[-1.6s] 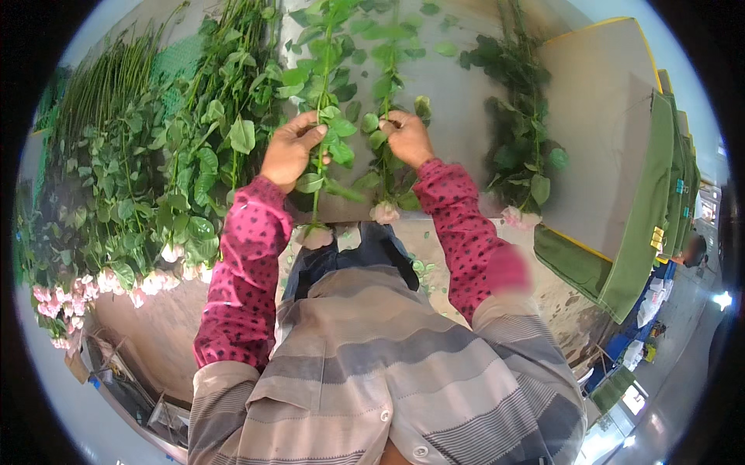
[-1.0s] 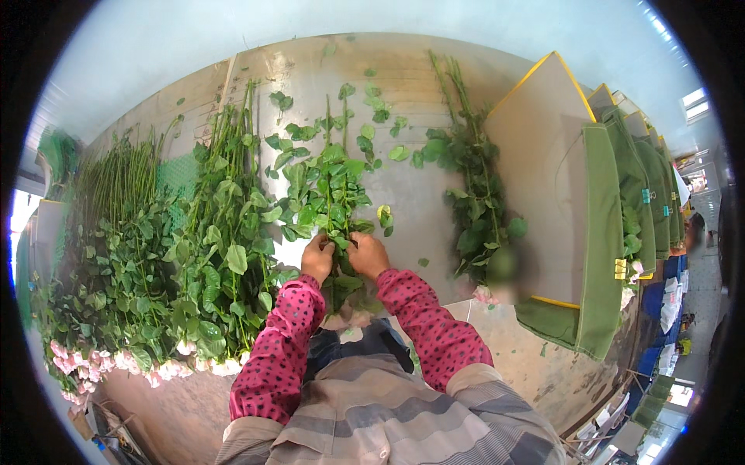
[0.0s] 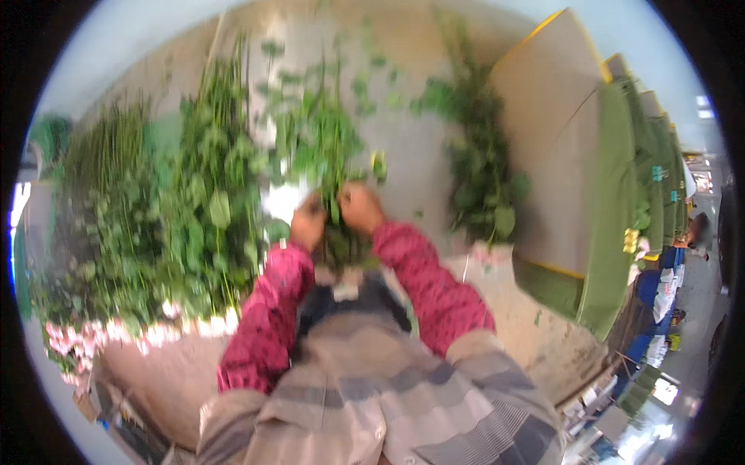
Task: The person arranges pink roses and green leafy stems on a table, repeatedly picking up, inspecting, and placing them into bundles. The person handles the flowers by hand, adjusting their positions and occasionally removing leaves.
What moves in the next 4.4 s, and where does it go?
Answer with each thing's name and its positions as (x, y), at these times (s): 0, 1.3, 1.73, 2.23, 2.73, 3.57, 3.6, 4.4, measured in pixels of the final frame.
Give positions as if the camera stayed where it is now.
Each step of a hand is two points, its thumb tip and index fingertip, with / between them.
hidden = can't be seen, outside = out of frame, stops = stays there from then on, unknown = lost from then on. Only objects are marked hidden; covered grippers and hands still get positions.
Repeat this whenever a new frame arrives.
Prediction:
pink rose with leafy stem: (324, 169) (648, 200) hidden hidden hidden hidden hidden hidden
small rosebud with leafy stem: hidden hidden hidden (255, 177) (339, 157) (409, 154) (410, 153) (402, 151)
left hand: (322, 212)/(321, 194) (365, 212)/(369, 193) (250, 218)/(241, 207) (266, 214)/(264, 203) (266, 218)/(268, 208) (233, 232)/(223, 223) (231, 232)/(221, 221) (218, 224)/(218, 218)
right hand: (340, 195)/(344, 198) (674, 194)/(673, 190) (661, 208)/(665, 185) (270, 199)/(273, 193) (342, 172)/(341, 176) (410, 170)/(415, 170) (408, 170)/(414, 168) (246, 205)/(252, 200)

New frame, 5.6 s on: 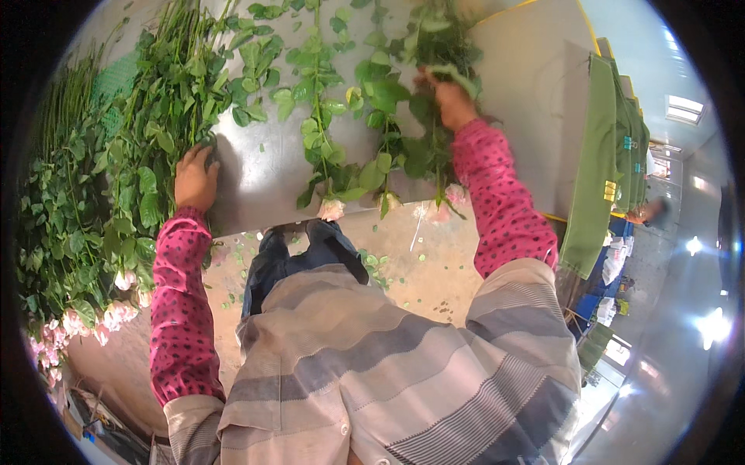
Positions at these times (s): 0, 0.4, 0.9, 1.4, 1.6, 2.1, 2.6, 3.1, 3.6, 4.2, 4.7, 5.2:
pink rose with leafy stem: (436, 87) (394, 90) (433, 91) (467, 98) (473, 93) stops
pink rose with leafy stem: hidden hidden hidden hidden hidden (206, 135) (283, 86) (359, 84) (341, 86) (338, 90) (342, 99) (341, 91)
pink rose with leafy stem: hidden hidden hidden hidden hidden (154, 153) (168, 111) (183, 106) (287, 92) (304, 97) (302, 106) (300, 97)
left hand: (212, 165)/(207, 148) (212, 173)/(207, 156) (210, 171)/(207, 157) (192, 173)/(183, 172) (205, 178)/(195, 176) (171, 174)/(171, 167) (180, 152)/(186, 146) (187, 140)/(190, 136) (287, 129)/(288, 126) (302, 133)/(292, 133) (296, 130)/(286, 128) (275, 142)/(267, 137)
right hand: (419, 79)/(414, 76) (390, 102)/(388, 101) (427, 93)/(432, 84) (481, 107)/(487, 97) (399, 98)/(394, 90) (203, 157)/(205, 152) (286, 117)/(283, 121) (357, 101)/(353, 105) (339, 110)/(341, 107) (338, 110)/(338, 113) (341, 113)/(346, 113) (340, 116)/(344, 121)

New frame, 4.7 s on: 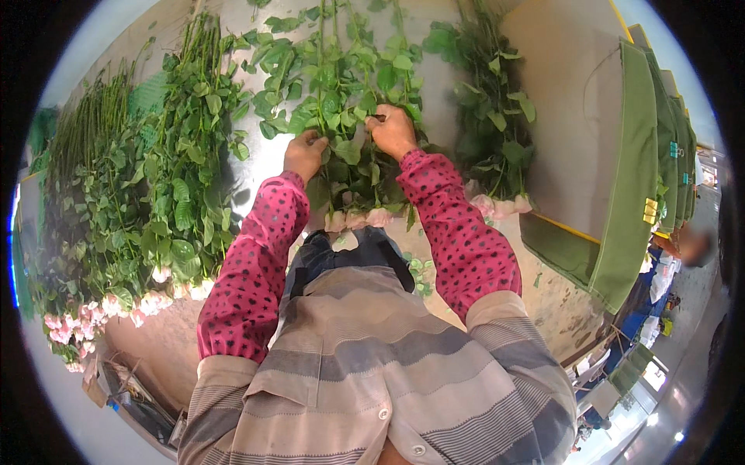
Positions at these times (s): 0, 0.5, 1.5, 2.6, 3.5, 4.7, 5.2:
pink rose with leafy stem: hidden hidden hidden (163, 166) (219, 149) (282, 130) (277, 124)
pink rose with leafy stem: hidden hidden hidden (231, 149) (279, 113) (339, 94) (297, 104)
left hand: (325, 138)/(317, 135) (304, 149)/(298, 144) (196, 170)/(190, 161) (163, 199)/(163, 193) (237, 165)/(239, 145) (292, 158)/(290, 154) (282, 162)/(282, 155)
right hand: (369, 119)/(375, 119) (369, 122)/(375, 127) (667, 168)/(676, 156) (229, 170)/(234, 159) (269, 90)/(276, 113) (335, 117)/(336, 107) (289, 121)/(296, 124)

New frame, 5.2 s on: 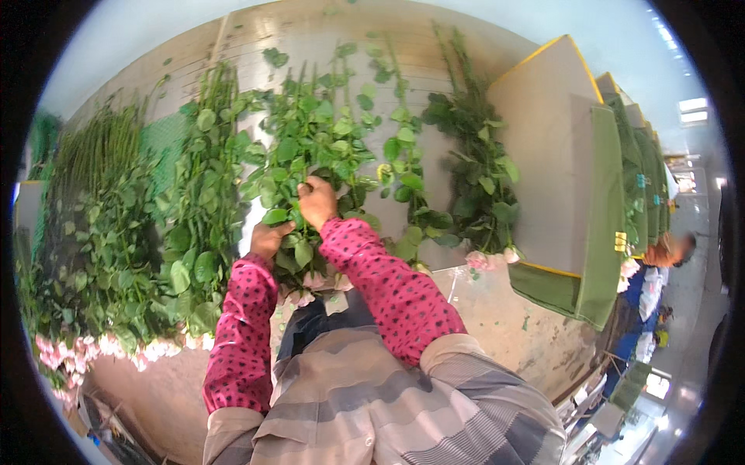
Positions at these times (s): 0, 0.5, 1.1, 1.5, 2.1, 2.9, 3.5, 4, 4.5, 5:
pink rose with leafy stem: (289, 186) (290, 189) (286, 163) (336, 138) hidden hidden hidden hidden hidden hidden
pink rose with leafy stem: (309, 169) (310, 180) (302, 158) (355, 135) hidden hidden hidden hidden hidden hidden
pink rose with leafy stem: hidden hidden hidden hidden hidden (245, 213) (262, 205) (299, 184) (296, 182) (355, 182)
left hand: (293, 223)/(291, 216) (287, 210)/(290, 212) (286, 222)/(279, 206) (337, 250)/(343, 218) (218, 229)/(215, 219) (192, 248)/(184, 235) (192, 255)/(169, 230) (216, 262)/(202, 244) (232, 262)/(227, 254) (235, 264)/(223, 251)
right hand: (301, 184)/(306, 187) (303, 202)/(309, 196) (280, 196)/(294, 183) (349, 200)/(363, 180) (626, 229)/(625, 213) (243, 235)/(245, 230) (259, 218)/(254, 212) (291, 212)/(289, 216) (293, 220)/(289, 220) (356, 212)/(350, 213)

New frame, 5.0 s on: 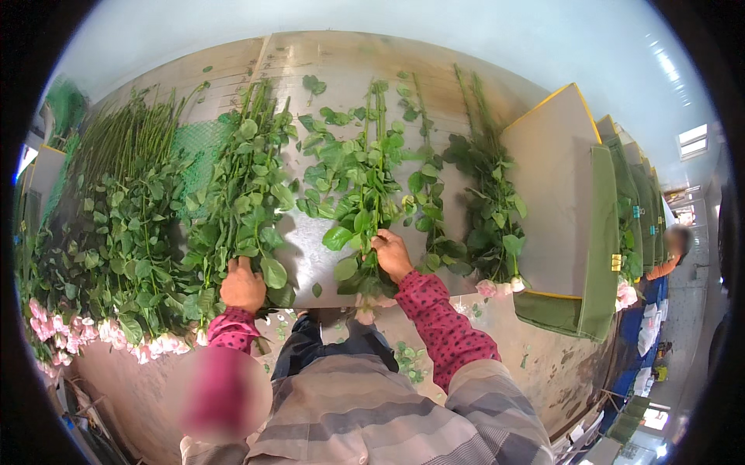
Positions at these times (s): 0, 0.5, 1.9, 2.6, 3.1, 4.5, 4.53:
pink rose with leafy stem: (375, 209) (390, 211) (395, 208) (391, 195) (391, 195) hidden hidden
pink rose with leafy stem: (247, 221) (240, 240) (352, 204) (363, 202) stops
pink rose with leafy stem: hidden hidden hidden hidden (266, 236) (301, 202) (301, 202)
left hand: (255, 275)/(245, 260) (237, 252)/(241, 240) (342, 226)/(345, 220) (225, 266)/(216, 252) (218, 272)/(210, 255) (215, 261)/(209, 246) (214, 261)/(208, 247)
right hand: (374, 237)/(369, 237) (398, 224)/(390, 223) (398, 225)/(399, 223) (296, 262)/(289, 254) (266, 254)/(268, 254) (261, 242)/(263, 240) (265, 240)/(267, 239)

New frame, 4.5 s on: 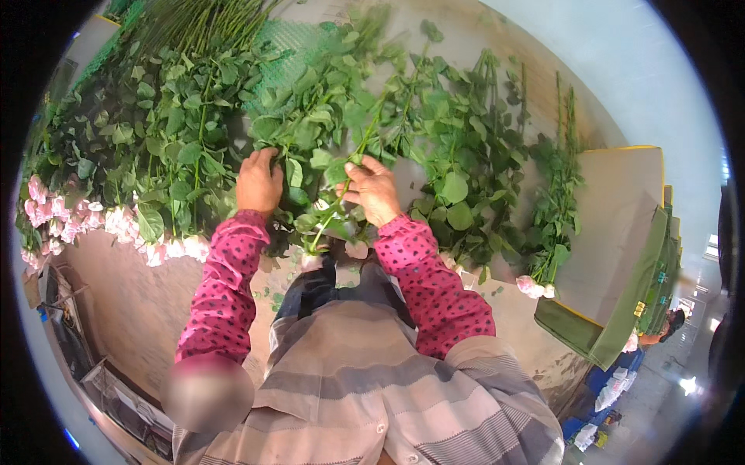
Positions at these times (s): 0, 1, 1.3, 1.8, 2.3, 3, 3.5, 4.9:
pink rose with leafy stem: (398, 137) (403, 148) (405, 154) (403, 151) (411, 146) (408, 142) (411, 145) (455, 167)
pink rose with leafy stem: (357, 155) (353, 158) (366, 158) (367, 153) (364, 145) (372, 146) stops
left hand: (276, 166)/(275, 149) (344, 177)/(351, 168) (349, 173)/(355, 166) (353, 180)/(360, 171) (343, 181)/(350, 164) (351, 179)/(356, 163) (355, 178)/(360, 164) (359, 174)/(361, 167)
right hand: (347, 162)/(347, 161) (382, 169)/(405, 164) (384, 173)/(399, 162) (379, 173)/(385, 166) (388, 169)/(390, 163) (392, 163)/(400, 166) (394, 173)/(402, 167) (444, 181)/(440, 175)

